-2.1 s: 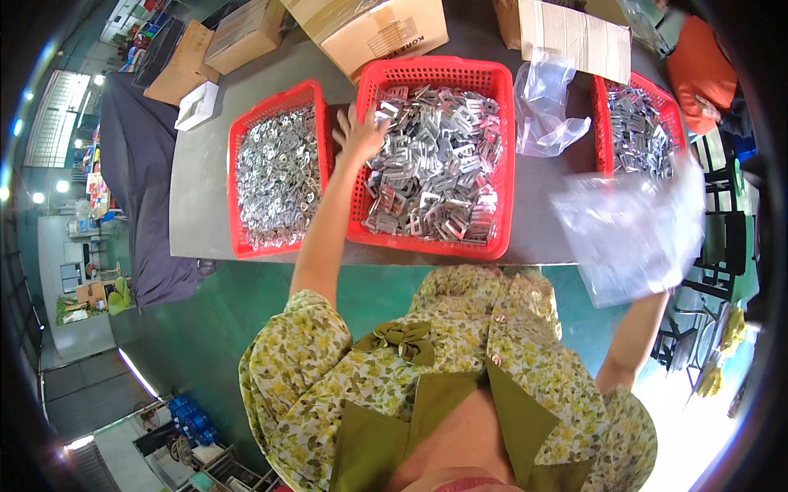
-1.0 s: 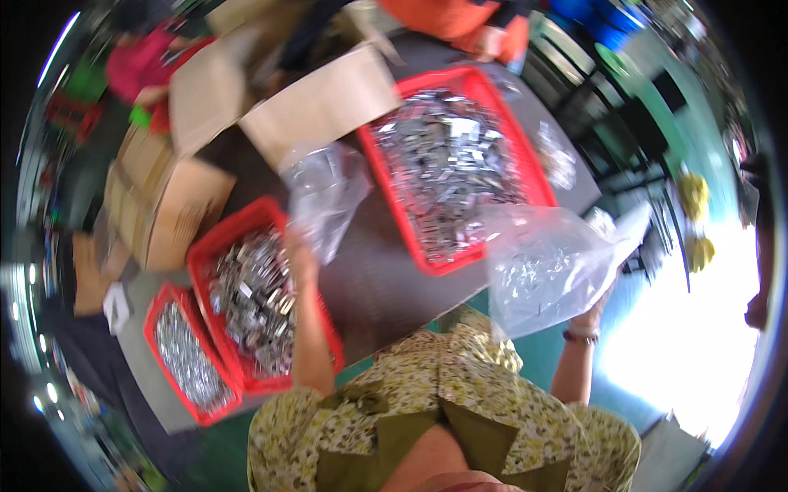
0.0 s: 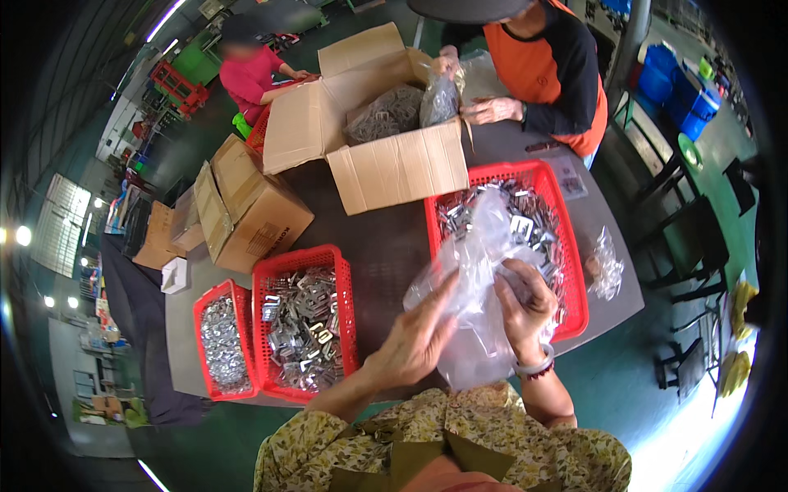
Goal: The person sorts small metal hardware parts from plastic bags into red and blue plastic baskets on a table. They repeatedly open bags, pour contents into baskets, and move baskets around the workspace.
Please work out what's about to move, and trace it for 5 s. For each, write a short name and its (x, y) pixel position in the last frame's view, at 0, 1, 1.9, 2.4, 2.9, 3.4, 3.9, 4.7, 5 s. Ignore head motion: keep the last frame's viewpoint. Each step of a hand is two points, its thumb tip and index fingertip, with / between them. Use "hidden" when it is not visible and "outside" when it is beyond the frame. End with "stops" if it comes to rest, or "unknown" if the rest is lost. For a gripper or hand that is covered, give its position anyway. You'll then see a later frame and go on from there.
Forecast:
large clear plastic bag with writing: (480, 314) (274, 282) (281, 115) (349, 2) (460, 62) (468, 60) stops
clear plastic bag: (453, 273) (212, 340) (167, 179) (292, 17) (451, 68) hidden hidden hidden hidden
crumpled wad of clear plastic: (602, 264) (602, 264) (599, 269) (624, 227) (626, 234) (639, 230) (577, 242) outside (522, 440)
left hand: (452, 321)/(447, 270) (242, 372)/(240, 359) (186, 201)/(178, 195) (354, 8)/(333, 12) (462, 67)/(453, 69) (474, 99)/(467, 92) (586, 277)/(577, 210) outside/(350, 489) (531, 472)/(517, 442)
right hand: (494, 282)/(503, 267) (609, 255)/(629, 244) (588, 285)/(588, 261) (624, 226)/(621, 222) (611, 228)/(609, 226) (641, 229)/(634, 222) (571, 243)/(551, 228) (545, 391)/(476, 368) (558, 400)/(552, 352)

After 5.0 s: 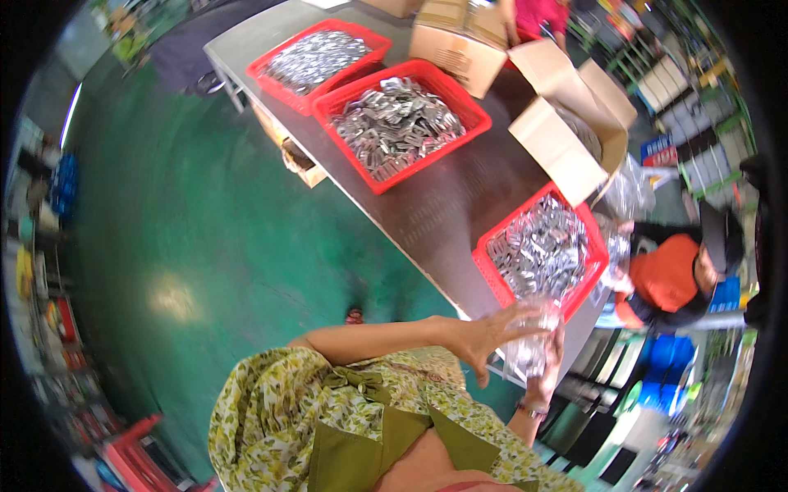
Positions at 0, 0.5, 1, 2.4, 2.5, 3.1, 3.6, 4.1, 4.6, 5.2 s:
crumpled wad of clear plastic: (529, 338) (543, 355) (552, 353) hidden hidden hidden hidden hidden hidden hidden
red basket of small metal plates: (316, 60) (316, 60) (316, 60) (316, 60) (316, 60) (316, 60) (334, 104) (330, 93) (314, 84) (323, 92)
red basket of metal buckles: (400, 124) (400, 124) (400, 124) (435, 166) (437, 164) (444, 134) stops
left hand: (487, 384)/(548, 325) (338, 322)/(342, 299) (291, 334)/(286, 317) (369, 161)/(352, 166) (371, 156)/(354, 161) (236, 97)/(218, 88) (260, 90)/(265, 79) (269, 93)/(275, 89) (248, 77)/(259, 68) (261, 68)/(259, 53)
right hand: (553, 342)/(559, 318) (556, 348)/(562, 346) (553, 364)/(556, 361) (503, 182)/(506, 177) (502, 185)/(506, 181) (443, 140)/(432, 131) (385, 115)/(400, 121) (378, 109)/(380, 122) (347, 118)/(346, 119) (399, 148)/(425, 138)

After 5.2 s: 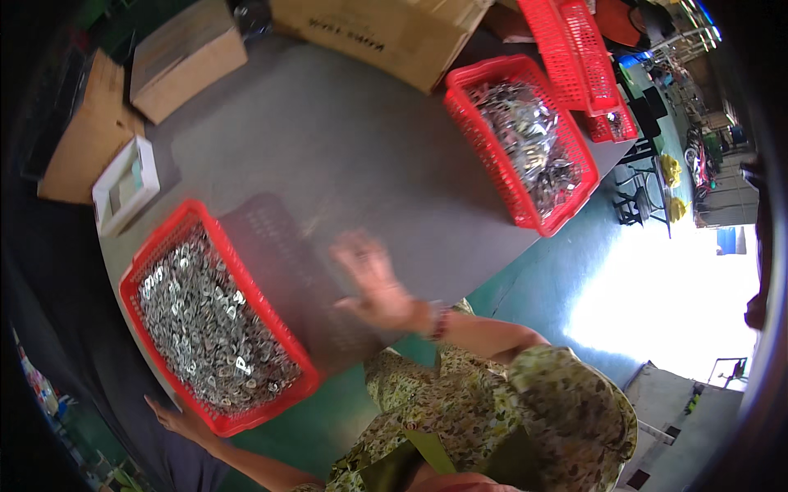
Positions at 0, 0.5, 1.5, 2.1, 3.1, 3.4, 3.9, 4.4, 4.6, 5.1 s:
red basket of metal buckles: (523, 144) (526, 136) (366, 250) (339, 242) (352, 209) stops
red basket of large metal buckles: (612, 123) (612, 123) (612, 123) (612, 123) (612, 123) (612, 123) (612, 123) (594, 81) (583, 91) (600, 78)
empty red basket: (573, 52) (573, 52) (573, 52) (573, 52) (573, 52) (553, 50) (528, 126) (592, 67) stops
left hand: (177, 398)/(156, 394) (510, 153)/(490, 158) (311, 289)/(287, 279) (379, 347)/(362, 332) (547, 86)/(510, 83) (510, 95)/(500, 88) (497, 200)/(483, 192) (588, 88)/(577, 83) (581, 86)/(569, 83) (589, 73)/(582, 71)
right hand: (345, 292)/(343, 247) (585, 139)/(584, 128) (473, 242)/(472, 218) (426, 216)/(427, 208) (647, 248)/(640, 242) (642, 228)/(636, 227) (652, 120)/(656, 112) (613, 88)/(611, 88) (614, 99)/(611, 94) (618, 88)/(613, 85)

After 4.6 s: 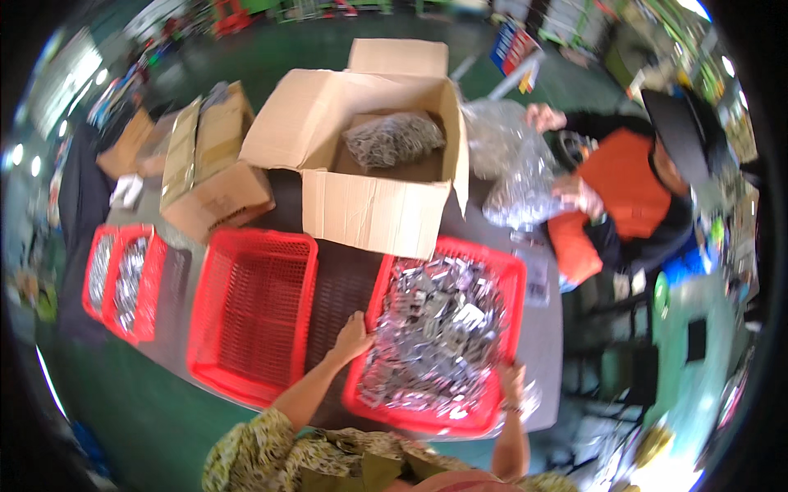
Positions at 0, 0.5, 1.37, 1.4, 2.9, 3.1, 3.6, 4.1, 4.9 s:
red basket of metal buckles: (135, 283) (135, 283) (135, 283) (135, 283) (135, 283) (135, 283) (135, 314) (149, 312) (137, 315)
red basket of large metal buckles: (436, 336) (447, 333) (190, 391) (185, 392) (195, 370) (200, 376) (220, 361) stops
left hand: (376, 330)/(362, 316) (390, 319)/(393, 312) (150, 412)/(150, 396) (145, 413)/(145, 399) (161, 361)/(164, 353) (164, 367)/(168, 359) (140, 324)/(134, 306) (158, 313)/(145, 292) (141, 289)/(136, 279)
right hand: (498, 367)/(505, 359) (507, 358)/(506, 349) (254, 420)/(251, 408) (243, 415)/(240, 405) (238, 401)/(242, 404) (247, 402)/(249, 400) (258, 389)/(260, 386) (268, 396)/(270, 394) (263, 398)/(275, 392)

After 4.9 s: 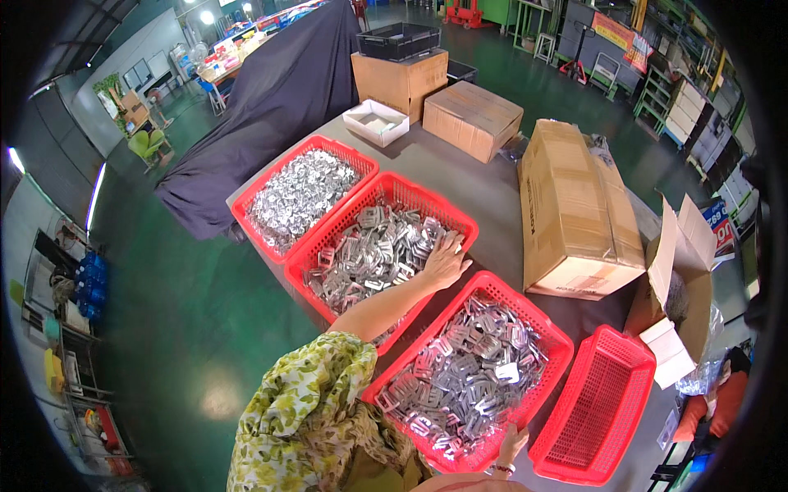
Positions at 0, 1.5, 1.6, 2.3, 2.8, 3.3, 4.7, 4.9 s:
red basket of large metal buckles: (470, 375) (474, 368) (474, 368) (474, 374) (480, 369) (497, 353) (478, 342) (481, 343)
large taped KORE TECH cardboard box: (576, 212) (576, 212) (576, 212) (576, 212) (581, 218) (583, 214) (597, 220) (597, 220)
left hand: (468, 263)/(462, 246) (464, 225)/(475, 218) (457, 222)/(469, 211) (444, 326)/(446, 296) (554, 295)/(570, 254) (578, 248)/(590, 227) (419, 375)/(419, 377) (412, 375)/(411, 374)
right hand: (512, 425)/(520, 423) (367, 359)/(357, 355) (362, 366)/(356, 363) (480, 472)/(481, 466) (478, 460)/(487, 453) (482, 451)/(489, 444) (507, 420)/(517, 406) (501, 424)/(506, 415)

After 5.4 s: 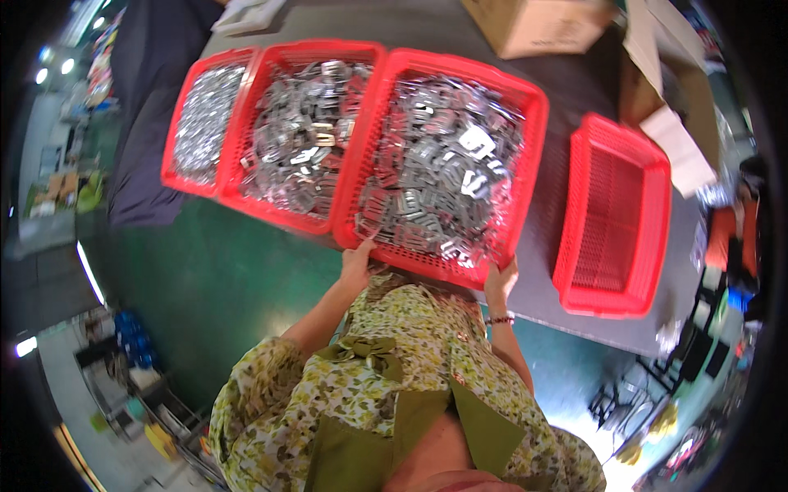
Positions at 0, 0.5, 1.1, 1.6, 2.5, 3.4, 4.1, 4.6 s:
empty red basket: (613, 216) (613, 216) (613, 216) (613, 216) (594, 208) (644, 265) (641, 256) (645, 263)
left hand: (373, 241)/(375, 242) (376, 232)/(378, 235) (409, 311)/(416, 310) (529, 313)/(535, 302) (605, 309)/(620, 286) (635, 266)/(637, 241) (628, 256)/(628, 244) (625, 262)/(620, 248)
right hand: (493, 261)/(503, 247) (495, 250)/(503, 237) (535, 377)/(522, 361) unknown

